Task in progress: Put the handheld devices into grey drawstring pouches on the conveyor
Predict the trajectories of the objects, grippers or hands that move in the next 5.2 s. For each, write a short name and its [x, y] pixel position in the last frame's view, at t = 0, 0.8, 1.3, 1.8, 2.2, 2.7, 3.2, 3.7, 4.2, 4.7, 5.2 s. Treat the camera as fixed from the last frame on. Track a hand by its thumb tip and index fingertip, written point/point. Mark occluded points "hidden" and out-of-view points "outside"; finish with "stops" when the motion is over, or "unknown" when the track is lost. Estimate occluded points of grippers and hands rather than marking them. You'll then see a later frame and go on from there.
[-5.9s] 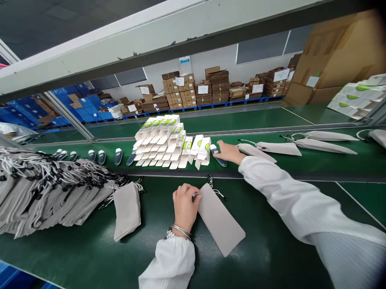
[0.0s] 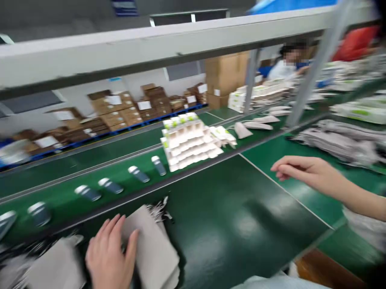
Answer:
blue-grey handheld device with white cap: hidden hidden [134, 179] [134, 179] [134, 179] [134, 179] [177, 158] [141, 179] hidden hidden hidden
blue-grey handheld device with white cap: hidden [92, 195] [92, 195] [92, 195] [92, 195] [92, 195] [92, 195] [92, 195] [92, 195] [174, 160] [136, 191]
stack of grey drawstring pouches: [152, 247] [132, 275] [132, 275] [132, 275] [132, 275] [150, 244] [140, 252] stops
grey drawstring pouch: hidden [147, 254] [155, 219] [170, 202] [172, 195] [188, 172] [185, 151] stops
grey drawstring pouch: hidden hidden hidden hidden hidden hidden [136, 248] [121, 252] [135, 210] [154, 154] [154, 154]
grey drawstring pouch: hidden hidden hidden hidden hidden hidden hidden hidden hidden [148, 249] [138, 248]
left hand: [129, 235]/[124, 222] [127, 229]/[126, 237] [96, 232]/[94, 232] [153, 197]/[157, 187] [153, 190]/[154, 189] [127, 220]/[126, 218] [124, 229]/[127, 228] [127, 226]/[128, 232] [112, 221]/[109, 216] [123, 228]/[125, 232] [134, 214]/[130, 219]
right hand: [275, 170]/[271, 175] [126, 170]/[136, 164] [143, 168]/[149, 166] [156, 177]/[148, 178] [169, 160]/[170, 158] [186, 138]/[186, 136] [172, 160]/[175, 156] [131, 167]/[136, 159] [163, 157]/[166, 155] [171, 162]/[173, 155] [129, 193]/[132, 186]

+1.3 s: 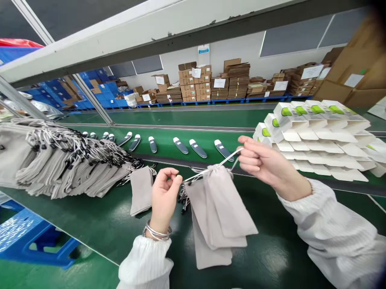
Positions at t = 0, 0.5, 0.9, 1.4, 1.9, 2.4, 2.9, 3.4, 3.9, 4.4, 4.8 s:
blue-grey handheld device with white cap: [224, 150] [224, 150] [224, 150] [224, 150] [252, 148] [220, 152] hidden hidden hidden hidden hidden
blue-grey handheld device with white cap: [198, 149] [198, 149] [198, 149] [198, 149] [198, 149] [198, 149] [198, 149] [251, 149] [219, 163] hidden hidden
blue-grey handheld device with white cap: [180, 145] [180, 145] [180, 145] [180, 145] [180, 145] [180, 145] [180, 145] [180, 145] [180, 145] [180, 145] [251, 147]
stack of grey drawstring pouches: [210, 237] [210, 237] [210, 237] [223, 222] [222, 226] stops
grey drawstring pouch: [229, 201] [240, 192] [251, 188] [287, 176] [300, 147] stops
grey drawstring pouch: hidden hidden hidden hidden [222, 220] [220, 219] [249, 191] [378, 143] stops
grey drawstring pouch: hidden hidden hidden hidden hidden hidden hidden [209, 218] [216, 218] [281, 167] [305, 146]
left hand: [180, 176]/[177, 175] [220, 174]/[226, 167] [232, 171]/[233, 169] [201, 182]/[197, 178] [193, 185]/[194, 187] [199, 187]/[200, 192] [194, 176]/[192, 171] [193, 185]/[194, 189] [215, 184]/[212, 186] [192, 182]/[194, 176] [193, 183]/[193, 189]
right hand: [241, 144]/[243, 144] [244, 160]/[233, 156] [272, 149]/[270, 147] [315, 130]/[315, 127] [244, 147]/[249, 144] [225, 137]/[227, 131] [277, 143]/[278, 141] [244, 149]/[249, 143] [221, 163]/[218, 156] [303, 114]/[308, 107] [242, 149]/[249, 144]

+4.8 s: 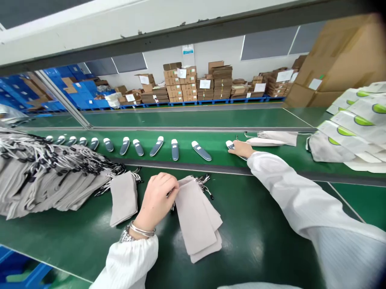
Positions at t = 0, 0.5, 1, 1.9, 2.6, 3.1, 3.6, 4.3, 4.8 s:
blue-grey handheld device with white cap: [233, 147] [197, 163] hidden hidden hidden hidden hidden hidden hidden
blue-grey handheld device with white cap: [175, 149] [175, 149] [175, 149] [175, 149] [175, 149] [215, 146] [207, 157] hidden hidden
blue-grey handheld device with white cap: [157, 146] [157, 146] [157, 146] [157, 146] [157, 146] [157, 146] [157, 146] [157, 146] [226, 149]
grey drawstring pouch: [195, 217] [198, 214] [247, 171] [333, 158] stops
grey drawstring pouch: hidden hidden [197, 208] [203, 210] [241, 155] [238, 144] stops
grey drawstring pouch: hidden hidden hidden hidden [201, 209] [202, 213] [204, 213] [239, 153] [253, 145]
grey drawstring pouch: hidden hidden hidden hidden hidden hidden hidden [200, 212] [209, 223]
left hand: [177, 186]/[177, 193] [192, 185]/[189, 187] [174, 182]/[175, 180] [200, 184]/[197, 188] [179, 186]/[178, 188] [181, 186]/[183, 193] [192, 189]/[193, 196] [180, 183]/[180, 186] [185, 201]/[182, 201]
right hand: [225, 149]/[231, 144] [195, 163]/[194, 159] [264, 119]/[274, 111] [200, 145]/[199, 141] [231, 129]/[236, 116] [209, 141]/[213, 140] [200, 148]/[205, 131] [256, 121]/[261, 116] [219, 149]/[226, 143]

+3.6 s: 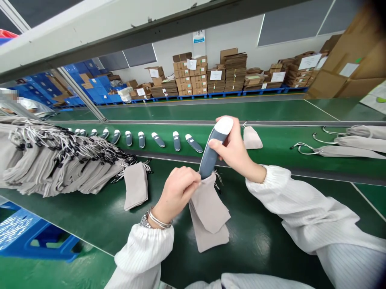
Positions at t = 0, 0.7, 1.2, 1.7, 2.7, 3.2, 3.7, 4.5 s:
blue-grey handheld device with white cap: [162, 138] [162, 138] [235, 143] [222, 143] hidden hidden hidden hidden
blue-grey handheld device with white cap: [194, 143] [194, 143] [194, 143] [194, 143] [194, 143] [194, 143] [252, 143] [220, 168]
stack of grey drawstring pouches: [211, 234] [211, 234] [211, 234] [211, 234] [211, 234] [234, 235] [223, 234] [223, 234]
grey drawstring pouch: [209, 204] [248, 146] outside stops
grey drawstring pouch: hidden [205, 203] [214, 213] [216, 217] [305, 154] stops
grey drawstring pouch: hidden hidden hidden hidden [218, 215] [240, 236] [227, 232] [223, 238]
left hand: [198, 180]/[199, 187] [187, 175]/[187, 177] [192, 191]/[189, 192] [203, 187]/[199, 193] [193, 191]/[191, 192] [205, 193]/[203, 193] [204, 196]/[206, 198] [203, 195]/[206, 201]
right hand: [207, 140]/[214, 124] [270, 112]/[275, 107] [227, 143]/[235, 137] [218, 129]/[224, 123] [241, 155]/[242, 141] [219, 209]/[207, 190] [252, 148]/[252, 145] [216, 164]/[224, 139]

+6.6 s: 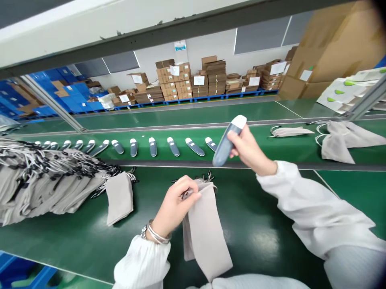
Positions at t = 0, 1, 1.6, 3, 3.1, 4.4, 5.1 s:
blue-grey handheld device with white cap: [211, 144] [211, 144] [211, 160] hidden hidden hidden hidden
blue-grey handheld device with white cap: [195, 147] [195, 147] [195, 147] [219, 155] [201, 168] hidden hidden
blue-grey handheld device with white cap: [173, 147] [173, 147] [173, 147] [173, 147] [173, 147] [233, 144] [217, 166]
grey drawstring pouch: [209, 231] outside stops
grey drawstring pouch: hidden [206, 225] [214, 219] [383, 141] stops
grey drawstring pouch: hidden hidden hidden [214, 220] [216, 218] [352, 134] [352, 134]
grey drawstring pouch: hidden hidden hidden hidden hidden [211, 220] [218, 236]
left hand: [199, 193]/[195, 199] [191, 197]/[194, 198] [204, 189]/[201, 193] [200, 187]/[197, 192] [202, 181]/[198, 184] [194, 186]/[196, 192] [206, 188]/[206, 193]

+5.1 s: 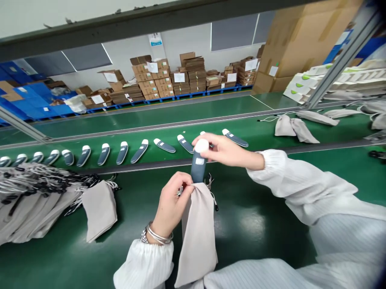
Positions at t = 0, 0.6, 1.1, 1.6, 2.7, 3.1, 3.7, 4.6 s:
blue-grey handheld device with white cap: [229, 135] [229, 135] [229, 135] [229, 135] [248, 131] hidden hidden hidden
blue-grey handheld device with white cap: [185, 144] [185, 144] [185, 144] [185, 144] [185, 144] [185, 144] [185, 144] [236, 129]
grey drawstring pouch: [199, 231] [210, 200] [263, 151] [305, 111] stops
grey drawstring pouch: hidden hidden [198, 223] [199, 224] [285, 115] stops
grey drawstring pouch: hidden hidden hidden hidden [204, 217] [212, 209] [229, 173] [284, 119]
left hand: [190, 185]/[190, 190] [181, 167]/[175, 168] [183, 191]/[184, 193] [187, 191]/[184, 196] [188, 191]/[189, 194] [198, 185]/[195, 190] [192, 177]/[190, 170] [198, 181]/[197, 186]
right hand: [200, 153]/[193, 146] [215, 162]/[211, 159] [257, 115]/[257, 106] unknown

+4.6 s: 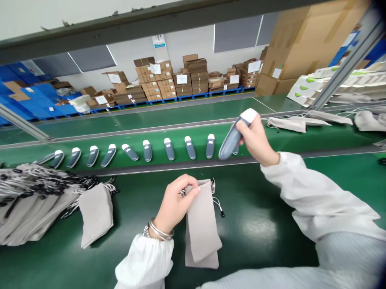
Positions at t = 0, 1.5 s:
grey drawstring pouch: [203, 221] [300, 133]
left hand: [197, 188]/[196, 193] [194, 194]/[190, 199]
right hand: [235, 124]/[242, 119] [254, 118]/[252, 117]

